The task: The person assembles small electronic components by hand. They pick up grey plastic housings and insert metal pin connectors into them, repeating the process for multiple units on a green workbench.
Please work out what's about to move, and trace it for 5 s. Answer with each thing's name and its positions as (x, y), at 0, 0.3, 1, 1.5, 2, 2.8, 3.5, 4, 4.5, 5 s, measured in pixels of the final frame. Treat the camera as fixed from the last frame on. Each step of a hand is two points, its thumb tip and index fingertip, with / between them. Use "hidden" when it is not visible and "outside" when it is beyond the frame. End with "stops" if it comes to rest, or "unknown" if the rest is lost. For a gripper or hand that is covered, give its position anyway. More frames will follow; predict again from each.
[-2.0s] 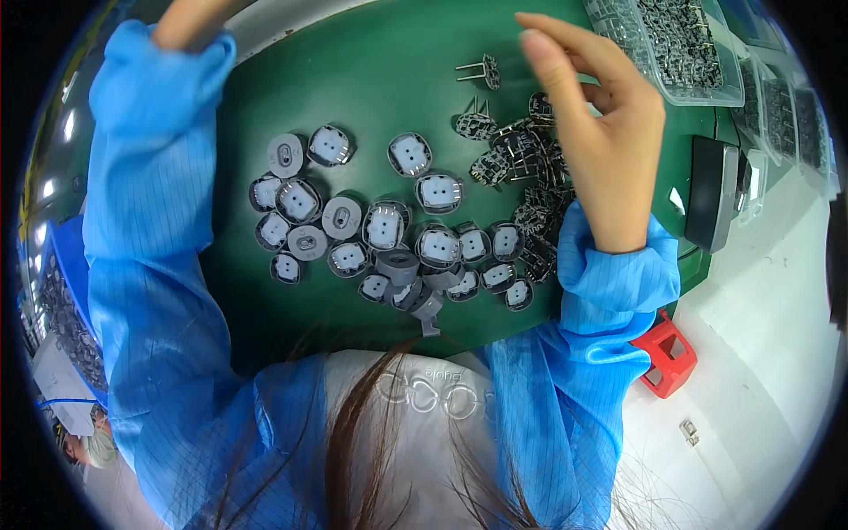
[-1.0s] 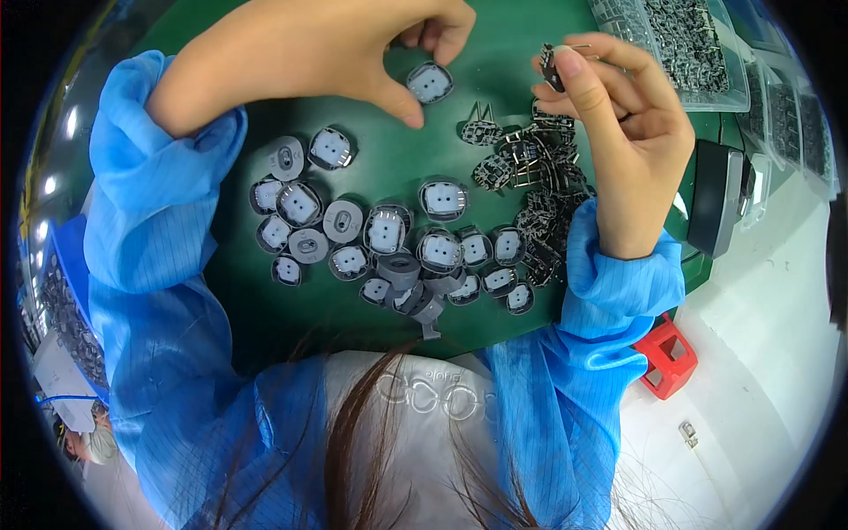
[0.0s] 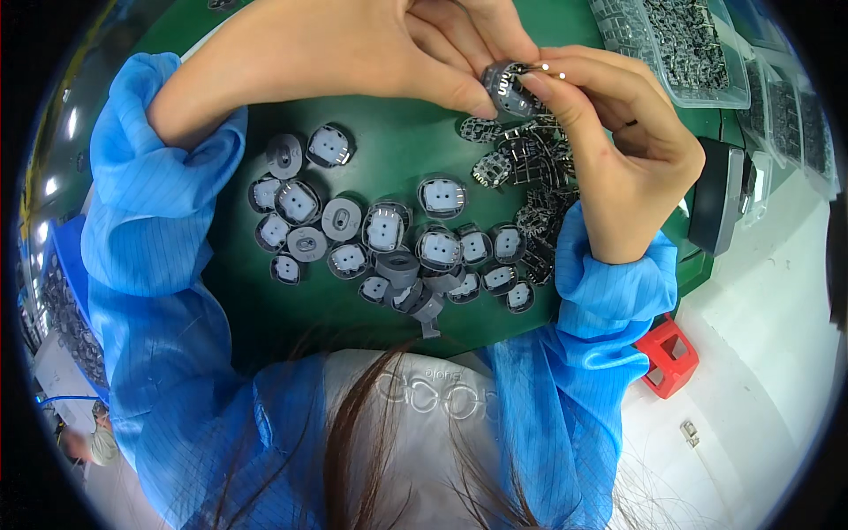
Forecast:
grey plastic housing: (505, 86) (521, 79) (507, 46) hidden hidden hidden hidden hidden hidden hidden
metal pin connector: (527, 87) (544, 83) (513, 61) hidden hidden hidden hidden hidden hidden hidden
grey plastic housing: (440, 196) (440, 196) (440, 196) (440, 196) (440, 196) (496, 78) (498, 82) (513, 60) (513, 56) hidden
metal pin connector: (478, 129) (478, 129) (478, 129) (478, 129) (532, 92) (525, 90) (519, 87) (533, 73) (524, 77) hidden
left hand: (477, 118)/(522, 68) (483, 93)/(523, 58) (478, 85)/(513, 45) outside (392, 198)/(445, 218) (497, 128)/(502, 71) (489, 125)/(485, 68) (488, 107)/(502, 63) (479, 101)/(506, 62) outside
right hand: (532, 83)/(536, 61) (541, 75)/(548, 52) (504, 81)/(515, 18) (477, 90)/(520, 56) (512, 92)/(534, 48) (528, 79)/(535, 39) (527, 73)/(547, 53) (545, 63)/(550, 51) (502, 75)/(507, 23) (555, 45)/(549, 19)

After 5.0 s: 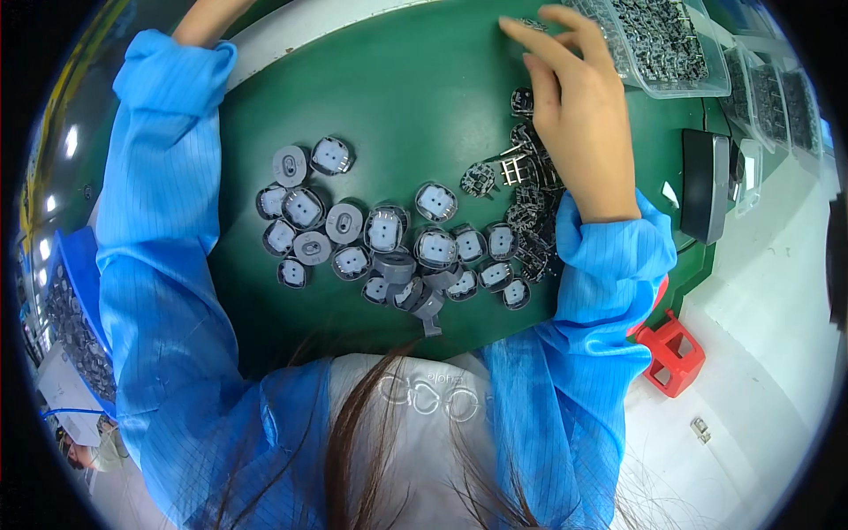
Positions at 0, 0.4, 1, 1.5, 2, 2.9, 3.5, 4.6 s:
grey plastic housing: (435, 201) (442, 202) (439, 113) (464, 110) (480, 95) (480, 82) hidden hidden
metal pin connector: (531, 25) (546, 45) (543, 80) (481, 108) (495, 97) (489, 98) hidden hidden
grey plastic housing: (331, 155) (331, 155) (331, 155) (331, 155) (331, 155) (331, 155) (331, 155) (434, 118)
metal pin connector: (523, 102) (523, 102) (523, 102) hidden hidden hidden (528, 97) (497, 87)
left hand: outside (425, 186)/(456, 158) (407, 109)/(385, 67) (440, 129)/(450, 83) (459, 120)/(475, 78) (456, 113)/(481, 78) outside (421, 139)/(449, 119)
right hand: (533, 54)/(526, 30) (534, 64)/(544, 41) (555, 71)/(557, 24) (487, 100)/(492, 82) (498, 93)/(510, 73) (487, 90)/(496, 46) (534, 104)/(535, 87) (495, 97)/(465, 41)

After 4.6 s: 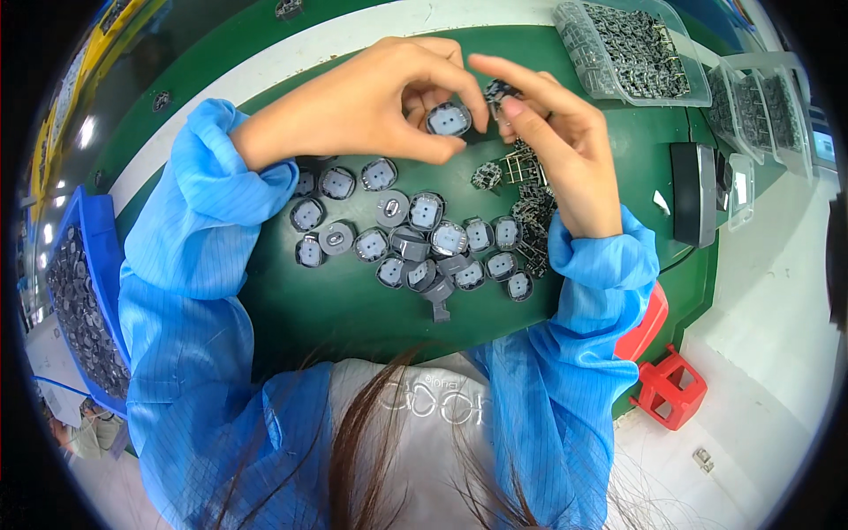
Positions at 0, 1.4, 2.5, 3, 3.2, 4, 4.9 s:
grey plastic housing: (448, 121) (468, 110) hidden hidden hidden hidden hidden
metal pin connector: (501, 97) (481, 111) hidden hidden hidden hidden hidden
grey plastic housing: (379, 174) (379, 174) (379, 174) (398, 163) (411, 137) (496, 106) (490, 73)
metal pin connector: hidden hidden (509, 101) (506, 109) (504, 112) (563, 66) (502, 104)
grey plastic housing: (338, 182) (338, 182) (338, 182) (359, 182) (414, 183) stops
left hand: (435, 143)/(460, 125) (466, 144)/(474, 99) outside (357, 181)/(409, 160) (391, 150)/(431, 121) (472, 126)/(495, 90) (467, 105)/(478, 80)
right hand: (499, 104)/(475, 57) (487, 100)/(496, 83) (503, 108)/(513, 81) (516, 96)/(516, 76) (512, 100)/(509, 84) (567, 68)/(579, 56) (511, 90)/(522, 73)

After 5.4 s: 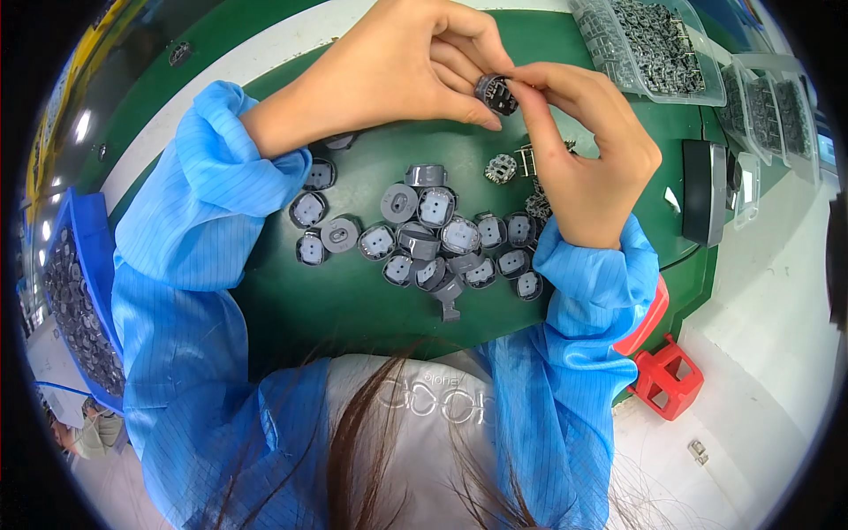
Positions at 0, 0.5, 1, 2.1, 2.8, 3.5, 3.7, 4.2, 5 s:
grey plastic housing: (425, 175) (425, 175) (425, 175) (451, 73) (485, 96) (483, 106) (490, 98) (495, 84) (503, 81)
metal pin connector: (501, 168) (501, 168) (501, 168) (487, 116) (496, 98) (494, 111) (496, 93) (502, 101) (501, 77)
left hand: (475, 119)/(484, 81) (469, 99)/(482, 72) outside (457, 116)/(486, 75) (466, 124)/(490, 85) (462, 124)/(481, 98) (453, 109)/(475, 87) (472, 104)/(495, 69) (498, 117)/(505, 73)
right hand: (515, 85)/(523, 67) (496, 88)/(497, 48) (514, 143)/(518, 103) (489, 100)/(499, 79) (504, 88)/(515, 77) (505, 104)/(513, 82) (501, 93)/(512, 55) (492, 101)/(492, 53) (502, 109)/(519, 62)

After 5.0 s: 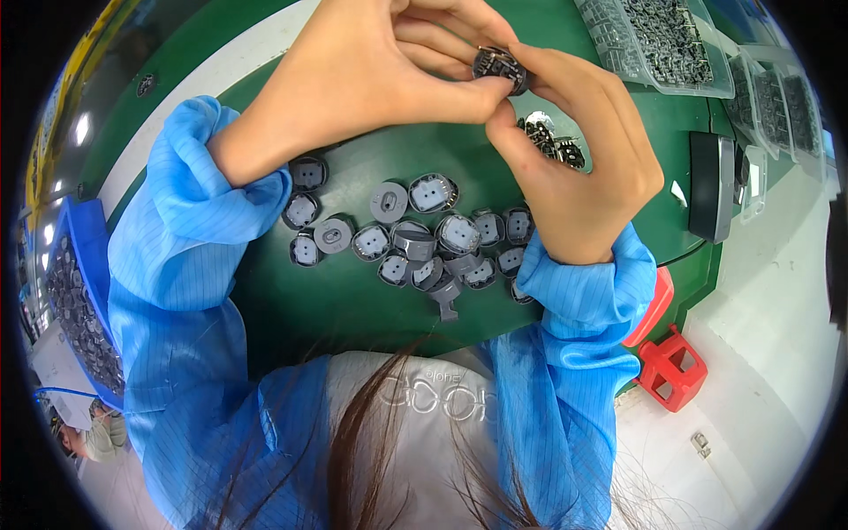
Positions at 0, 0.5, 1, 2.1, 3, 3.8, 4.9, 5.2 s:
grey plastic housing: (501, 70) (475, 83) (513, 71) (480, 119) (494, 103) (495, 106) (495, 85) (493, 72)
metal pin connector: (498, 66) (462, 74) (432, 30) hidden (463, 150) stops
metal pin connector: hidden hidden hidden (530, 117) (513, 105) (509, 111) (504, 101) (501, 88)
left hand: (496, 109)/(503, 62) (459, 106)/(484, 68) (454, 67)/(488, 36) (458, 142)/(480, 96) (471, 145)/(494, 89) (471, 138)/(495, 88) (463, 112)/(501, 82) (465, 94)/(495, 73)
right hand: (501, 100)/(518, 49) (476, 121)/(481, 69) (499, 93)/(532, 52) (531, 126)/(528, 98) (526, 97)/(529, 76) (520, 100)/(524, 83) (495, 96)/(484, 47) (489, 82)/(481, 38)

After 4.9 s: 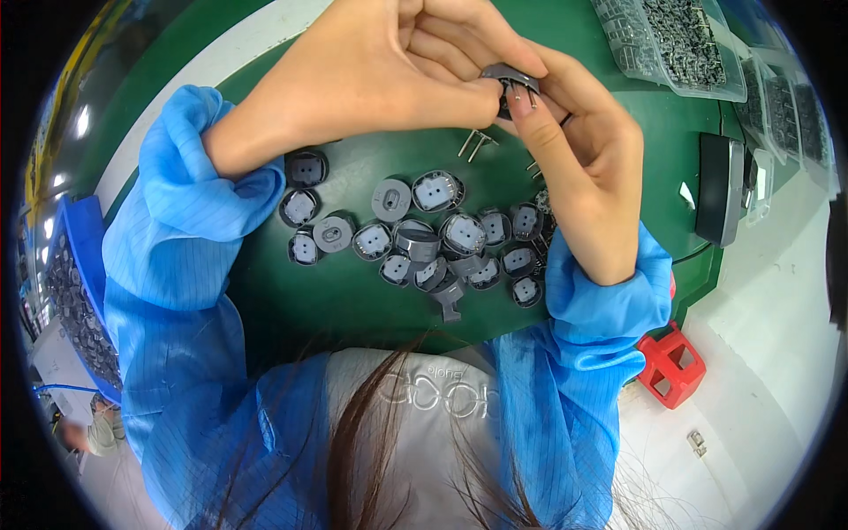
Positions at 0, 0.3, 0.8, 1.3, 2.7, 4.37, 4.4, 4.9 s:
metal pin connector: (477, 142) (477, 142) (506, 117) (537, 103) (525, 102) hidden hidden hidden
grey plastic housing: (306, 167) (306, 167) (306, 167) (473, 67) (507, 98) hidden hidden hidden
grey plastic housing: (437, 191) (437, 191) (437, 191) (437, 191) (437, 191) (457, 187) (456, 187) (536, 69)
left hand: (475, 107)/(515, 77) (477, 88)/(508, 67) outside (430, 102)/(463, 70) (478, 126)/(496, 86) (417, 199)/(475, 188) (421, 196)/(477, 182) (517, 107)/(549, 65)
right hand: (509, 91)/(499, 40) (502, 77)/(495, 31) (517, 117)/(496, 89) (538, 98)/(526, 67) (532, 91)/(539, 77) (574, 90)/(574, 79) (578, 91)/(578, 77) (576, 88)/(559, 47)

